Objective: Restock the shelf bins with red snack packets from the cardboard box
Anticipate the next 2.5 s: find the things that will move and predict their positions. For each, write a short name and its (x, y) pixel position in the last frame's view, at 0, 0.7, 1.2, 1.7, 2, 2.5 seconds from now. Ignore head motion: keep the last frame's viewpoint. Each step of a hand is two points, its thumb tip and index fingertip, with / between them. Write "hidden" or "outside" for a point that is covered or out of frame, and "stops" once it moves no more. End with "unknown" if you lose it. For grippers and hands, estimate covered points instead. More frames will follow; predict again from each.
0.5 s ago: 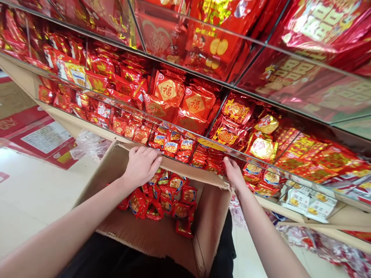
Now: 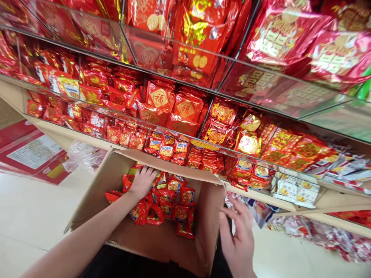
red snack packet with blue-edged label: hidden (167, 208) (172, 210) (171, 216) (175, 216) (179, 222)
left hand: (149, 177)/(160, 172) (161, 202)/(162, 202) (162, 199)/(163, 204) (159, 200)/(159, 207) (160, 203)/(160, 209) (164, 205)/(164, 212)
right hand: (222, 216)/(220, 210) (184, 202)/(183, 208) (190, 200)/(186, 206) (192, 203)/(189, 211) (194, 200)/(189, 208) (197, 208)/(195, 205)

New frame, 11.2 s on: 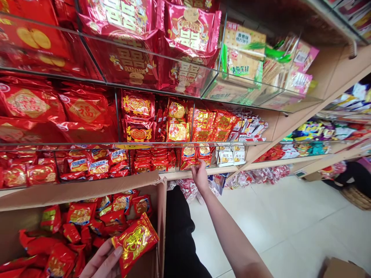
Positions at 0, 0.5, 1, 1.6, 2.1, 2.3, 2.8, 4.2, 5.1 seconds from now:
red and gold foil snack packet: hidden hidden (142, 246) (195, 194) (189, 184) (188, 186) (189, 185) (187, 195) (200, 178)
right hand: (193, 166)/(197, 160) (188, 162)/(190, 158) (189, 166)/(191, 158) (193, 163)/(191, 157) (201, 152)/(197, 151) (199, 152)/(196, 151) (199, 146)/(196, 145) (184, 151)/(185, 148) (205, 177)/(206, 173)

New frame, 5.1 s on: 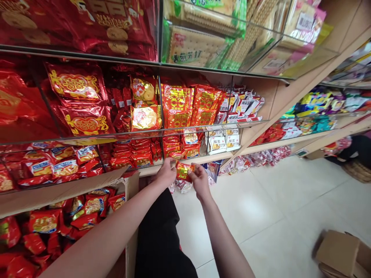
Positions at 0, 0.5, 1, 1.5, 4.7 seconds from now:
red and gold foil snack packet: (185, 171) (178, 145) (171, 144) (172, 143) (164, 150)
left hand: (175, 168)/(173, 158) (171, 154)/(165, 151) (171, 152)/(167, 144) (171, 152)/(166, 143) outside
right hand: (189, 170)/(192, 164) (184, 143)/(188, 138) (176, 143)/(172, 142) (177, 153)/(175, 148) (101, 227)/(101, 225)

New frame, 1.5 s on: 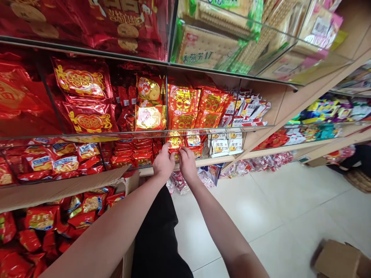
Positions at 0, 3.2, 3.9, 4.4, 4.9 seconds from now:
red and gold foil snack packet: (174, 144) (169, 150) stops
red snack packet with blue-edged label: hidden hidden (36, 277) outside outside
left hand: (173, 152)/(169, 143) outside (24, 260)/(49, 250) outside outside
right hand: (180, 154)/(177, 149) (99, 226)/(99, 224) (64, 241)/(65, 247) (47, 244)/(50, 247) (63, 242)/(63, 247)

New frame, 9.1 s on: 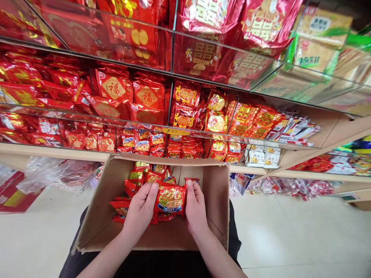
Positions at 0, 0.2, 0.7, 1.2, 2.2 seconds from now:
red snack packet with blue-edged label: (171, 199) (172, 201) (174, 203) (173, 205) (193, 144)
left hand: (158, 186)/(159, 196) (158, 190)/(158, 203) (156, 188)/(156, 201) (161, 190)/(162, 196) (137, 165)/(130, 155)
right hand: (190, 182)/(185, 190) (193, 184)/(187, 192) (194, 183)/(188, 191) (190, 186)/(184, 188) (196, 141)/(195, 139)

